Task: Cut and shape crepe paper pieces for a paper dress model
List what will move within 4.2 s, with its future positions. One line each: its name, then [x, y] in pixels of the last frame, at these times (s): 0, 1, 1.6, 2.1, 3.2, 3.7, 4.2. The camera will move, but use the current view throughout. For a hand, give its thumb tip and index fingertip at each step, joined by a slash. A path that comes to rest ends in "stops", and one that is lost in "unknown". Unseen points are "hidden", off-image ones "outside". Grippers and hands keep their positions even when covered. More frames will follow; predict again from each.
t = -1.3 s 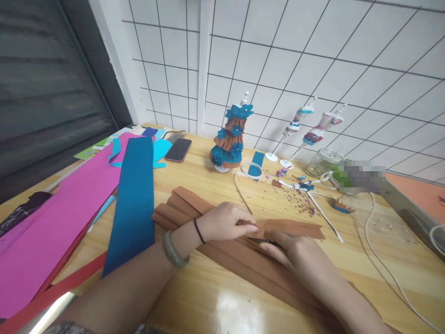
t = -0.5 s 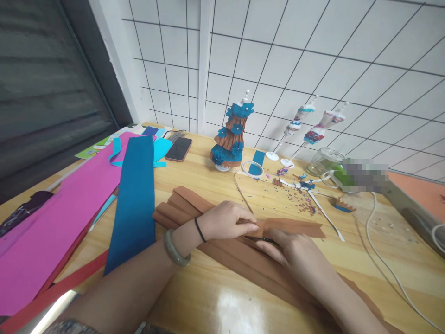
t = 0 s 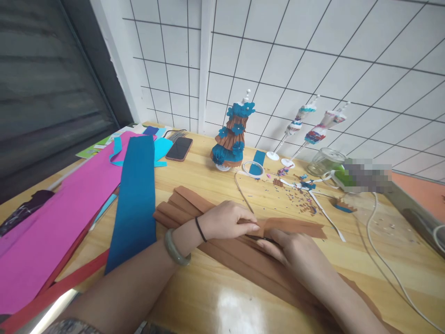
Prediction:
brown crepe paper sheet: [257, 259] [252, 256] [252, 256] [250, 255] [249, 254] stops
black and yellow thread snips: [263, 239] [260, 237] [259, 237] [257, 235] [254, 233] [251, 232] [250, 231]
left hand: [258, 228]/[256, 232] [240, 220]/[234, 221] stops
right hand: [260, 241]/[266, 247] [257, 238]/[262, 244] [254, 238]/[255, 240] [253, 238]/[259, 245] [252, 235]/[257, 243] [246, 234]/[251, 239] [246, 234]/[252, 241]

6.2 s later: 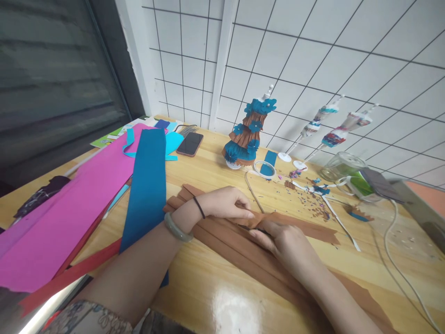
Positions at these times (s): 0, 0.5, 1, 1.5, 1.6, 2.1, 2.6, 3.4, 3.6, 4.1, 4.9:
brown crepe paper sheet: [258, 255] [257, 255] [257, 255] [257, 256] [257, 256] [258, 260] [264, 257] [283, 267] [282, 269] [289, 271] [285, 269]
black and yellow thread snips: [255, 229] [253, 228] [249, 227] [249, 227] [250, 227] [258, 239] [295, 292] [360, 310] [328, 287] [298, 262] [286, 249]
left hand: [254, 217]/[246, 220] [253, 218]/[245, 221] [254, 218]/[246, 221] [254, 218]/[246, 220] [254, 218]/[247, 220] [256, 219]/[249, 218] [238, 226]/[239, 218] [245, 249]/[249, 245] [243, 250]/[249, 242] [256, 232]/[244, 232] [254, 231]/[251, 232]
right hand: [252, 232]/[258, 238] [249, 231]/[255, 237] [245, 230]/[254, 236] [246, 230]/[252, 237] [246, 230]/[252, 237] [250, 245]/[254, 236] [295, 293]/[283, 270] [337, 307]/[323, 282] [314, 288]/[302, 266] [299, 265]/[293, 264] [280, 248]/[290, 256]

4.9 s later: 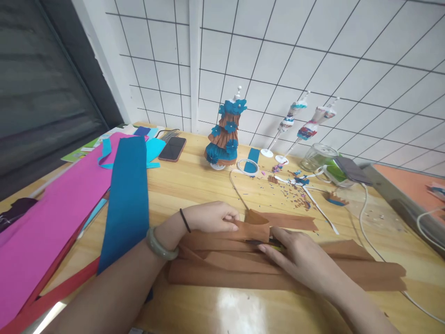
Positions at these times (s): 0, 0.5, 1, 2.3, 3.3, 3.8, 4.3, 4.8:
brown crepe paper sheet: [268, 264] [267, 266] [264, 267] [263, 266] [261, 267] stops
black and yellow thread snips: [269, 244] [261, 244] [258, 244] [256, 243] [251, 242] stops
right hand: [263, 244]/[273, 250] [258, 245]/[267, 249] [257, 246]/[262, 246] [255, 245]/[266, 251] [251, 244]/[263, 249] [250, 244]/[260, 249] stops

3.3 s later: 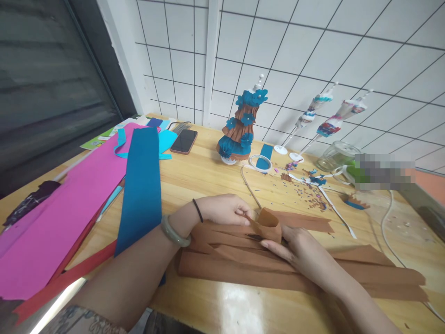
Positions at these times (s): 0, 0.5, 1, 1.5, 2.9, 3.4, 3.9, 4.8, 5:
black and yellow thread snips: [263, 238] [260, 238] [260, 238] [260, 238] [256, 237] [254, 236] [254, 236] [250, 236] [248, 235]
right hand: [263, 240]/[275, 246] [262, 240]/[272, 246] [263, 239]/[271, 246] [262, 239]/[271, 246] [260, 238]/[267, 246] [257, 239]/[264, 246] [256, 238]/[268, 250] [253, 238]/[265, 250] [250, 237]/[264, 251]

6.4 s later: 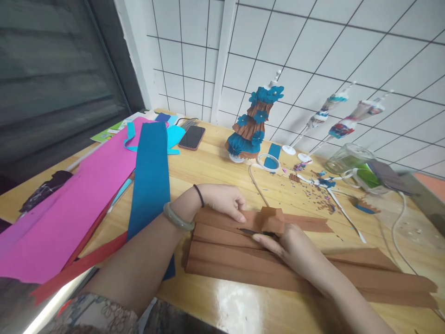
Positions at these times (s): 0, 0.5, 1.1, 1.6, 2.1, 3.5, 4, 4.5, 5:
brown crepe paper sheet: [280, 265] [280, 265] [279, 265] [277, 266] [276, 267] [274, 268] [272, 269] stops
black and yellow thread snips: [259, 233] [257, 232] [256, 230] [255, 230] [251, 229] [247, 228] [243, 228] [241, 226] [238, 226]
left hand: [243, 223]/[238, 218] [246, 221]/[242, 218] [247, 221]/[242, 218] [247, 221]/[242, 218] [247, 221]/[243, 218] [239, 218]/[232, 216] [237, 216]/[232, 215] stops
right hand: [255, 234]/[274, 251] [254, 233]/[265, 245] [251, 232]/[264, 245] [249, 231]/[262, 244] [246, 230]/[262, 243] [243, 230]/[249, 238] [239, 229]/[242, 220] [238, 227]/[239, 219] [235, 225]/[235, 216]

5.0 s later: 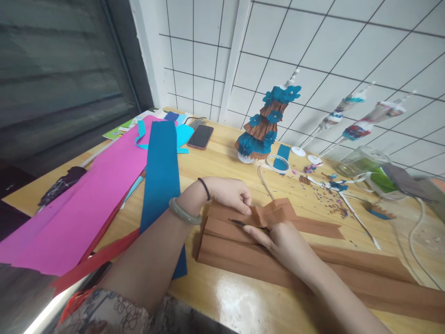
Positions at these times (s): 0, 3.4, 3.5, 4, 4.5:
brown crepe paper sheet: [284, 271] [345, 252] [346, 251] [352, 244] [347, 246]
black and yellow thread snips: [250, 226] hidden [376, 280] [282, 232] [270, 229]
left hand: [249, 216]/[244, 214] [278, 227]/[272, 226] [275, 227]/[267, 225] [267, 217]/[256, 217] [263, 217]/[253, 216]

